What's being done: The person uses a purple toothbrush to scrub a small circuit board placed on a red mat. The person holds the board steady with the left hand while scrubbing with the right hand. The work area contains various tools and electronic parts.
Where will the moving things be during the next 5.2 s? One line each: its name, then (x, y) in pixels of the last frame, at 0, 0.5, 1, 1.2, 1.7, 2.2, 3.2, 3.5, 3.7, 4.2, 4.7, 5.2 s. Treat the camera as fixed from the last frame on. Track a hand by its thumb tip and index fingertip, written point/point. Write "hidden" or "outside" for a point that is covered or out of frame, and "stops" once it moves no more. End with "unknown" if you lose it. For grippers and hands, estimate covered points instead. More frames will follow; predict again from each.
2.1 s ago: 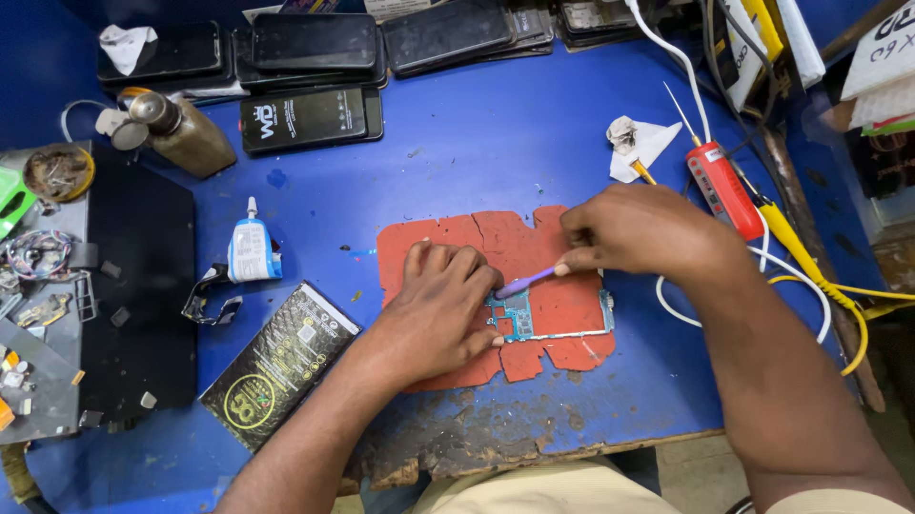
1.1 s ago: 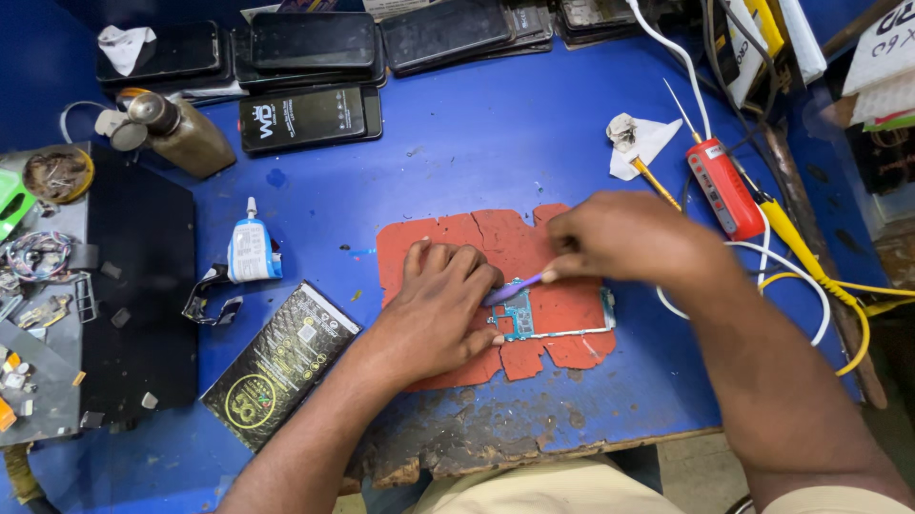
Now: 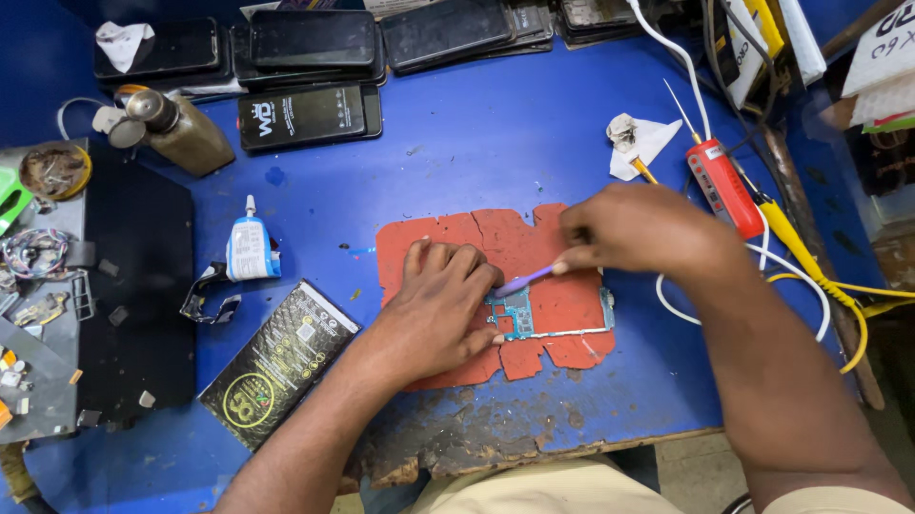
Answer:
purple toothbrush: (539, 274) (525, 283) (530, 281) (523, 283) (527, 275) (549, 237) (525, 268) (529, 268) (516, 281) (541, 269) (521, 307) (534, 282)
right hand: (550, 280)/(579, 257) (543, 283)/(575, 258) (547, 283)/(576, 261) (542, 283)/(571, 261) (543, 274)/(558, 246) (563, 236)/(577, 211) (542, 262)/(554, 236) (539, 262)/(553, 235) (536, 267)/(551, 238) (549, 264)/(553, 245) (531, 285)/(524, 273) (538, 279)/(544, 257)

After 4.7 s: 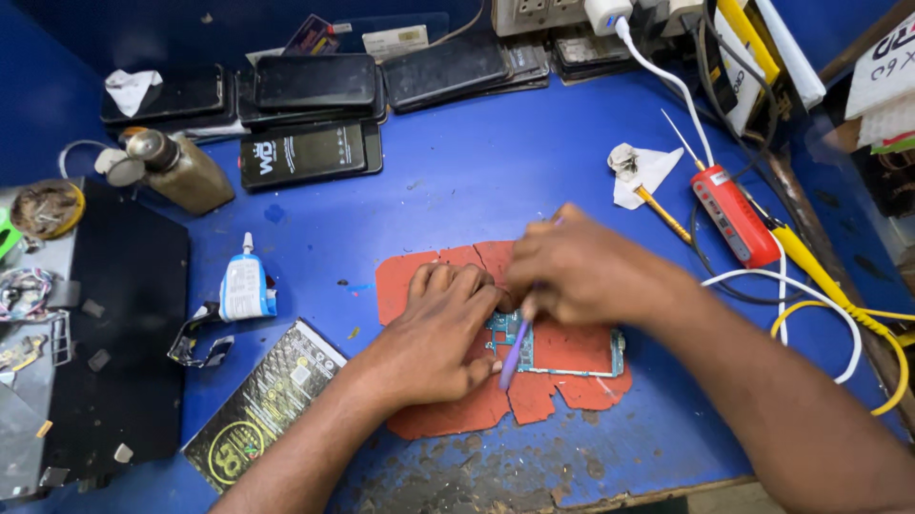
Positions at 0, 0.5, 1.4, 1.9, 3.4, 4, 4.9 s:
purple toothbrush: (522, 331) (535, 306) (524, 325) (543, 288) (528, 316) (534, 297) (544, 285)
right hand: (532, 307)/(523, 294) (540, 302)/(544, 279) (538, 305)/(540, 283) (540, 286)/(545, 266) (546, 293)/(554, 275) (542, 280)/(547, 262) (545, 282)/(548, 264)

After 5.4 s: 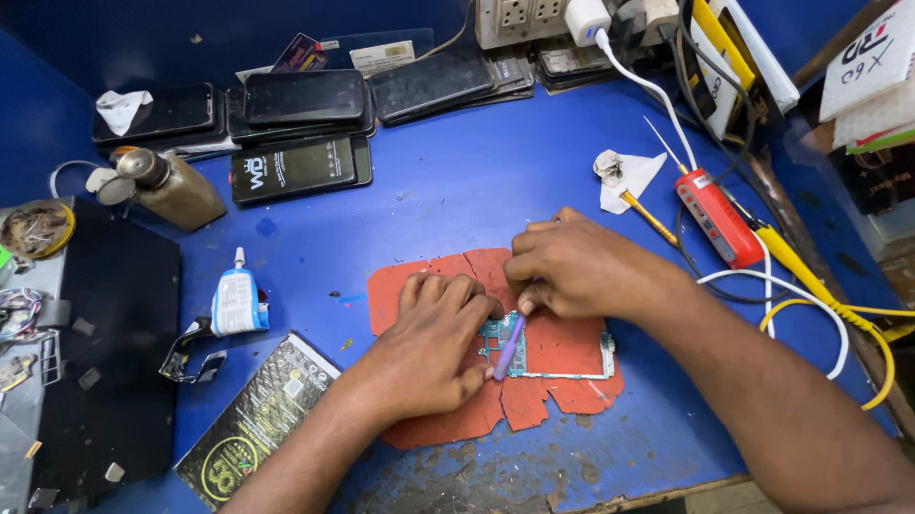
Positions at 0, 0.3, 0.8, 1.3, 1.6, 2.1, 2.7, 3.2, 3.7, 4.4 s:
purple toothbrush: (518, 327) (520, 322) (532, 295) (521, 317) (529, 305) (520, 329) (522, 313) (528, 304) (525, 305) (513, 308)

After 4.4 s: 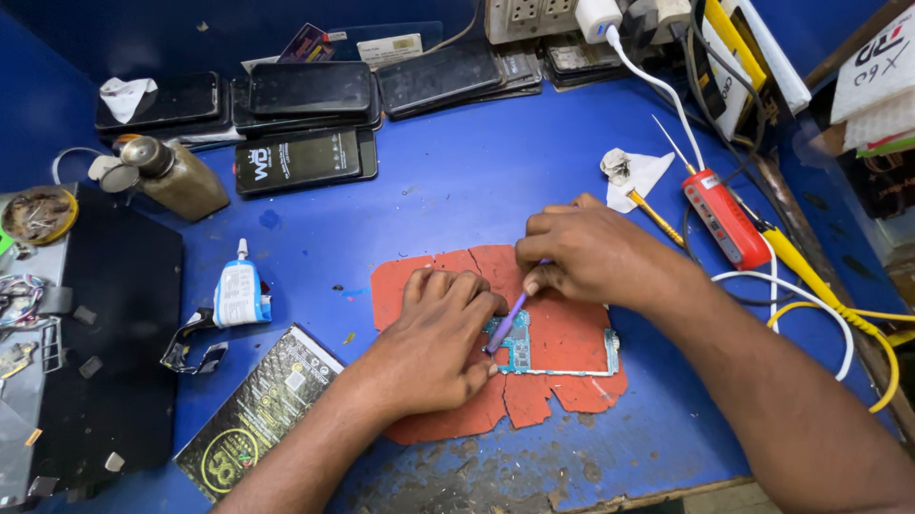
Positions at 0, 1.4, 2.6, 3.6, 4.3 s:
purple toothbrush: (519, 303) (524, 307) (558, 278) (538, 284) (537, 281)
right hand: (536, 285)/(543, 267) (545, 306)/(561, 276) (573, 280)/(592, 250) (546, 276)/(552, 257) (533, 283)/(541, 265)

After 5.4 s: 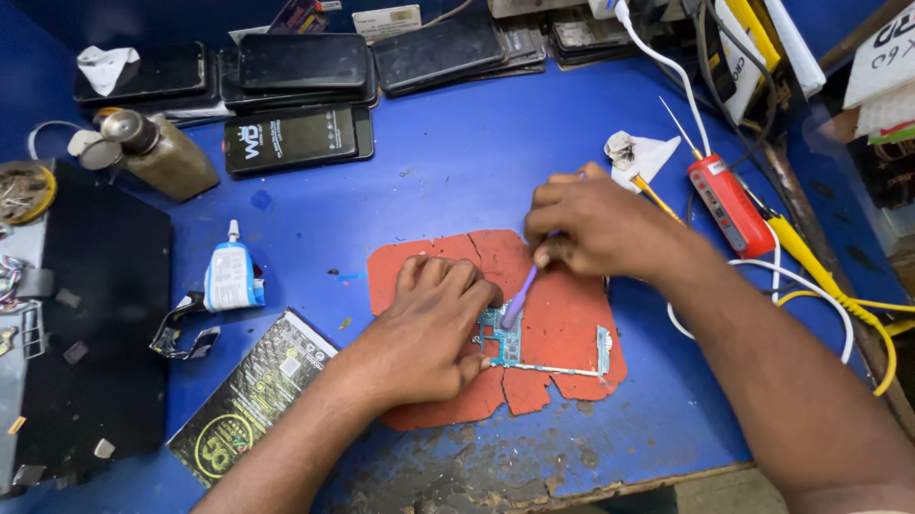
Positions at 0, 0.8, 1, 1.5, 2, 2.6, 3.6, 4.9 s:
purple toothbrush: (532, 276) (515, 307) (529, 276) (517, 303) (531, 270) (522, 298) (516, 311) (519, 315)
right hand: (531, 273)/(532, 259) (529, 285)/(534, 266) (531, 277)/(532, 259) (532, 283)/(536, 265) (533, 276)/(533, 255) (536, 285)/(538, 265) (536, 293)/(539, 278) (544, 278)/(538, 273)

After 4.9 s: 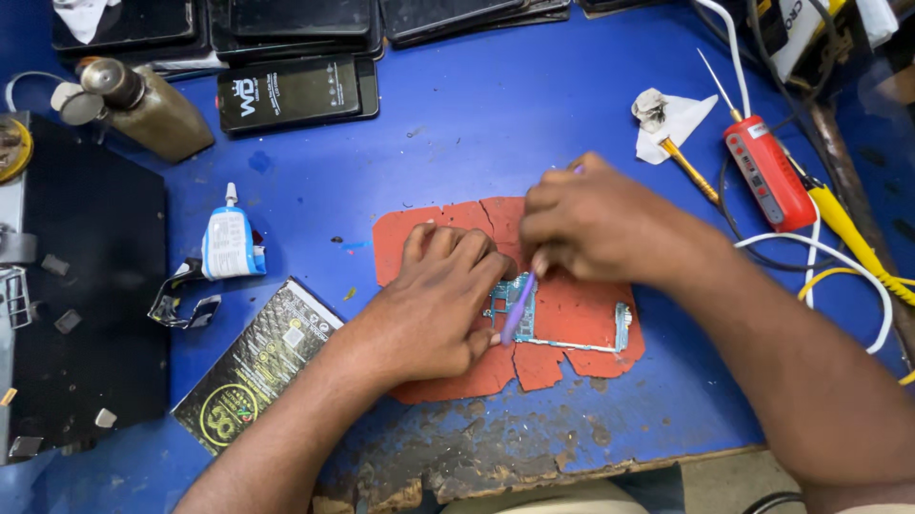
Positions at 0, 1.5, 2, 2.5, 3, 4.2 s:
purple toothbrush: (529, 287) (534, 248) (532, 237) (507, 274) (525, 240) (550, 237)
left hand: (492, 333)/(505, 269) (485, 342)/(497, 273) (489, 341)/(500, 255) (492, 334)/(501, 249) (490, 337)/(501, 249) (484, 340)/(497, 269)
right hand: (557, 249)/(551, 243) (542, 239)/(542, 220) (537, 240)/(539, 220) (531, 246)/(534, 231) (537, 233)/(534, 220) (549, 242)/(549, 221)

